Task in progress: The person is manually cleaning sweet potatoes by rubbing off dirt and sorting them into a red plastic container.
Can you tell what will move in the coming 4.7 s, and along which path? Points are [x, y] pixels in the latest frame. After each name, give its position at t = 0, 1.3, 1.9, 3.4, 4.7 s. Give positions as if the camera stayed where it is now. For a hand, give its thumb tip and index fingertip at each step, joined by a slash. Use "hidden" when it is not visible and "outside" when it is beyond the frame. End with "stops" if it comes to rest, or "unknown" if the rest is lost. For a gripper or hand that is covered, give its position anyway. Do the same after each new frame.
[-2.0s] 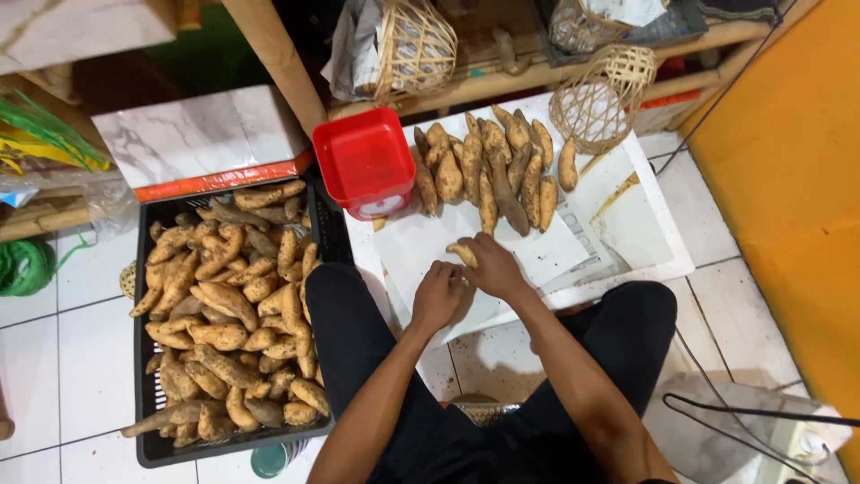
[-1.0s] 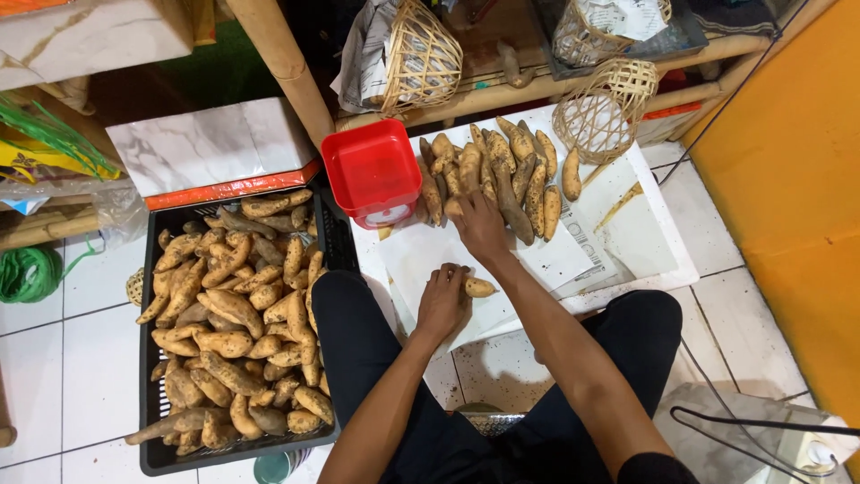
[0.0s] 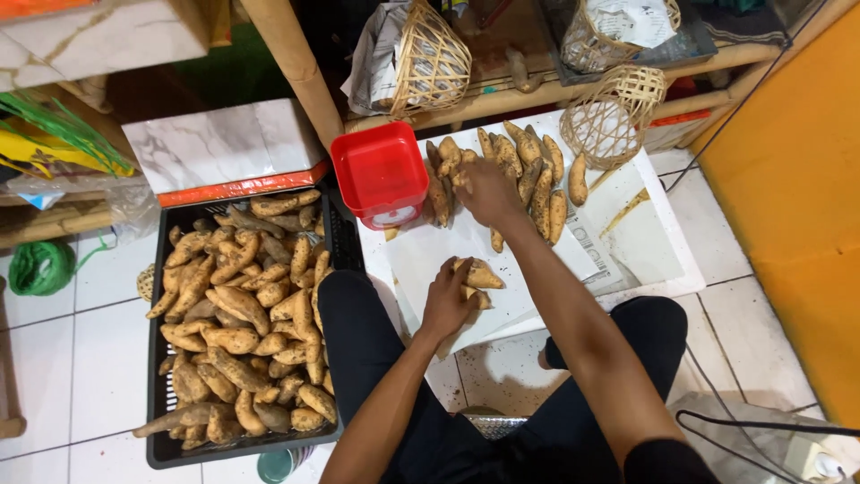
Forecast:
long curved knobby sweet potato: [464, 175] [498, 282] [508, 290] stops
left hand: [477, 297]/[470, 259] [471, 299]/[463, 258] [473, 285]/[463, 280] [493, 301]/[473, 281] [486, 288]/[481, 281]
right hand: [455, 188]/[459, 171] [506, 272]/[505, 267] [511, 267]/[508, 262] [488, 283]/[497, 264] [509, 272]/[497, 264]

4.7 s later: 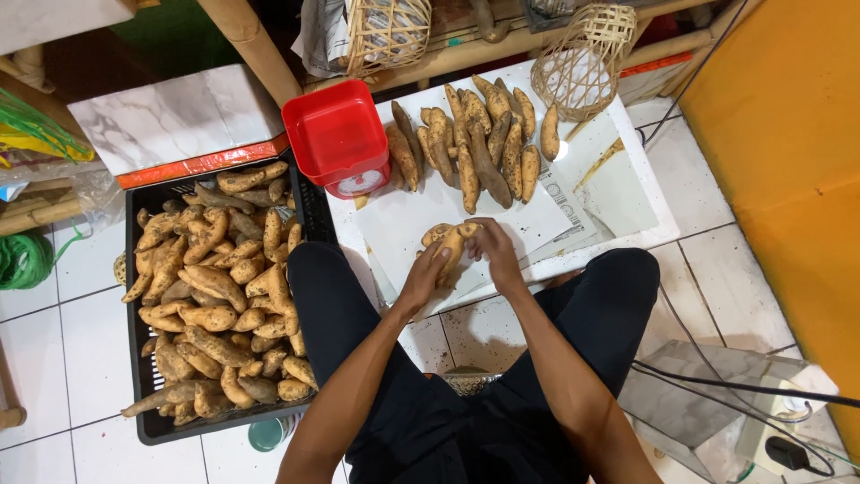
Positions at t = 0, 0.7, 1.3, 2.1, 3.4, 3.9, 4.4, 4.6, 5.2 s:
long curved knobby sweet potato: [453, 246] [458, 254] [451, 248] [456, 263] [456, 262] [459, 272] [455, 262] [452, 260] [462, 259]
left hand: [454, 246]/[452, 241] [466, 272]/[451, 247] [454, 240]/[450, 238] [449, 256]/[466, 259] [448, 248]/[459, 265] [453, 258]/[474, 276] [451, 251]/[462, 267] [443, 247]/[465, 265] [455, 253]/[463, 249]
right hand: [478, 229]/[467, 223] [484, 229]/[474, 241] [465, 240]/[465, 215] [457, 242]/[443, 227] [457, 241]/[463, 242] [462, 236]/[463, 249] [460, 235]/[466, 244] [472, 231]/[465, 241] [476, 227]/[477, 227]

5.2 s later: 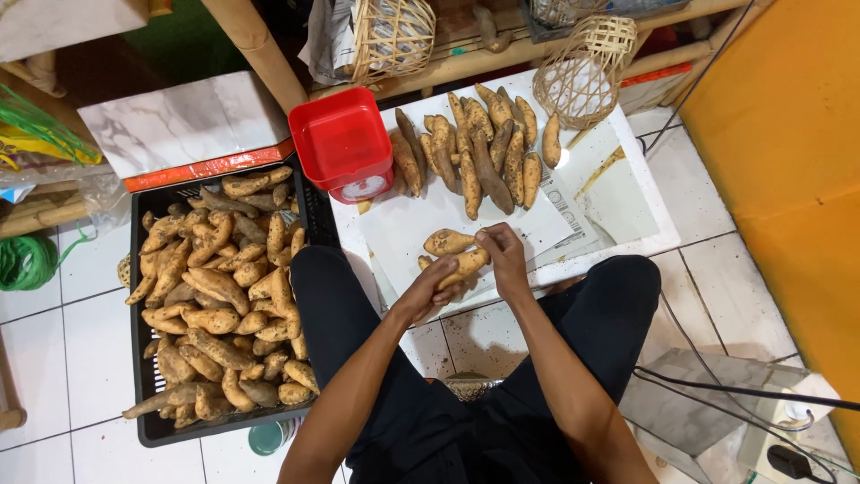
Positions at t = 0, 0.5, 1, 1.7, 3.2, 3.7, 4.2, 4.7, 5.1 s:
left hand: [457, 259]/[466, 255] [445, 253]/[459, 258] [475, 281]/[465, 260] [463, 270]/[456, 261] [465, 264]/[453, 250] [471, 280]/[465, 252] [470, 274]/[463, 256] [471, 271]/[464, 255] [464, 269]/[443, 248]
right hand: [479, 233]/[480, 233] [485, 233]/[481, 228] [499, 227]/[481, 250] [486, 231]/[473, 244] [472, 238]/[460, 238] [501, 221]/[480, 240] [493, 223]/[465, 232] [496, 223]/[472, 241] [457, 243]/[460, 234]

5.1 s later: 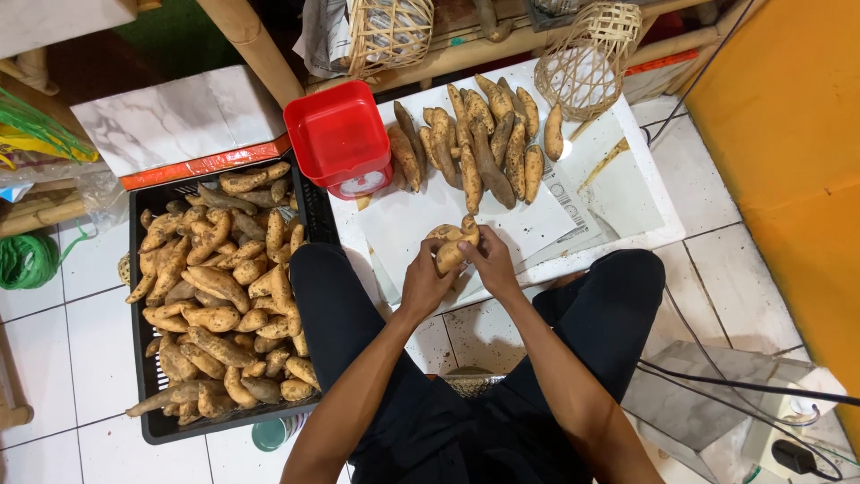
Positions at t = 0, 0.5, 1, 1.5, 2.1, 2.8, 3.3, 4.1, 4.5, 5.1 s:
left hand: [464, 265]/[443, 244] [462, 274]/[456, 248] [465, 263]/[462, 260] [472, 273]/[460, 250] [452, 248]/[466, 238] [451, 225]/[465, 232] [467, 232]/[480, 232] [458, 231]/[469, 231] [456, 256]/[473, 233] [443, 236]/[457, 230]
right hand: [457, 239]/[460, 230] [462, 242]/[459, 243] [460, 255]/[457, 242] [458, 266]/[461, 245] [448, 280]/[440, 270] [440, 283]/[454, 259] [438, 273]/[447, 271] [442, 277]/[455, 267] [443, 277]/[447, 289] [444, 272]/[457, 252]

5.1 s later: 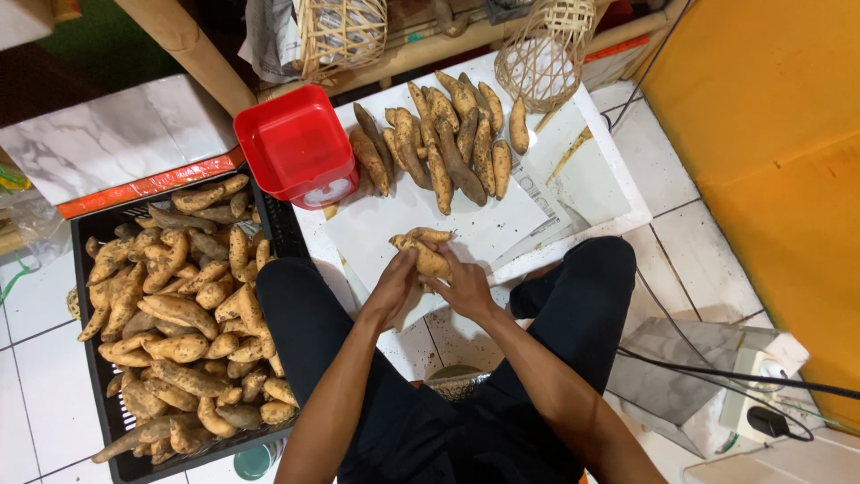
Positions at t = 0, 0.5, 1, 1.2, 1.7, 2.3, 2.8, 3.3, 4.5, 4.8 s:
left hand: [417, 244]/[431, 236] [406, 239]/[440, 241] [419, 232]/[421, 239] [428, 229]/[427, 230] [441, 251]/[427, 237] [411, 243]/[440, 243] [427, 251]/[439, 254] [416, 250]/[430, 250] [429, 256]/[447, 254] [410, 240]/[438, 257]
right hand: [422, 280]/[434, 257] [420, 281]/[431, 268] [420, 280]/[431, 260] [421, 281]/[432, 267] [424, 275]/[431, 266] [427, 267]/[426, 280] [439, 262]/[430, 291] [415, 280]/[430, 264] [418, 293]/[423, 286] [413, 291]/[425, 261]

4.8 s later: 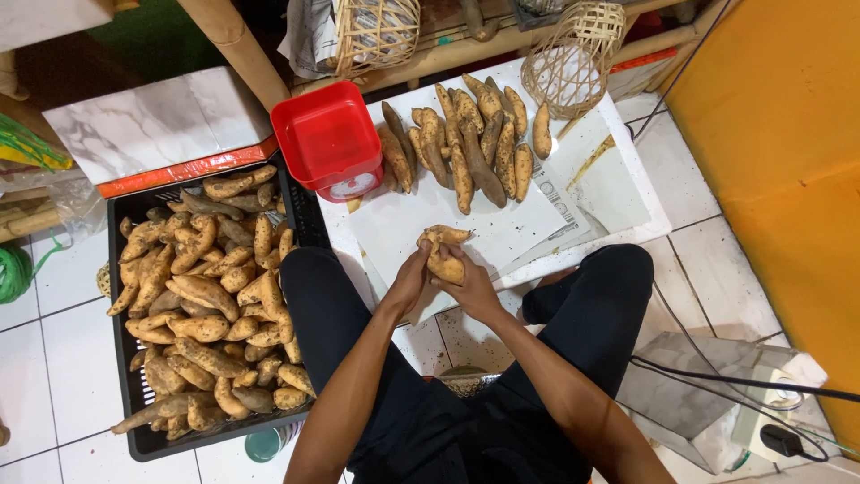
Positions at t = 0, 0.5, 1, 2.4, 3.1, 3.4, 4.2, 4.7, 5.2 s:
long curved knobby sweet potato: [445, 265] [441, 265] [453, 265] [458, 251] [447, 256] [442, 262] [435, 260] [437, 276] [445, 259]
left hand: [429, 233]/[455, 252] [427, 235]/[454, 250] [466, 272]/[457, 240] [437, 241]/[439, 234] [432, 241]/[440, 225] [422, 238]/[441, 233] [425, 239]/[423, 245] [440, 245]/[429, 266] [442, 246]/[441, 231]
right hand: [429, 284]/[441, 257] [432, 285]/[433, 280] [461, 248]/[454, 277] [447, 259]/[461, 240] [447, 262]/[440, 258] [458, 259]/[459, 293] [439, 277]/[452, 274] [438, 294]/[452, 308] [458, 258]/[443, 282]

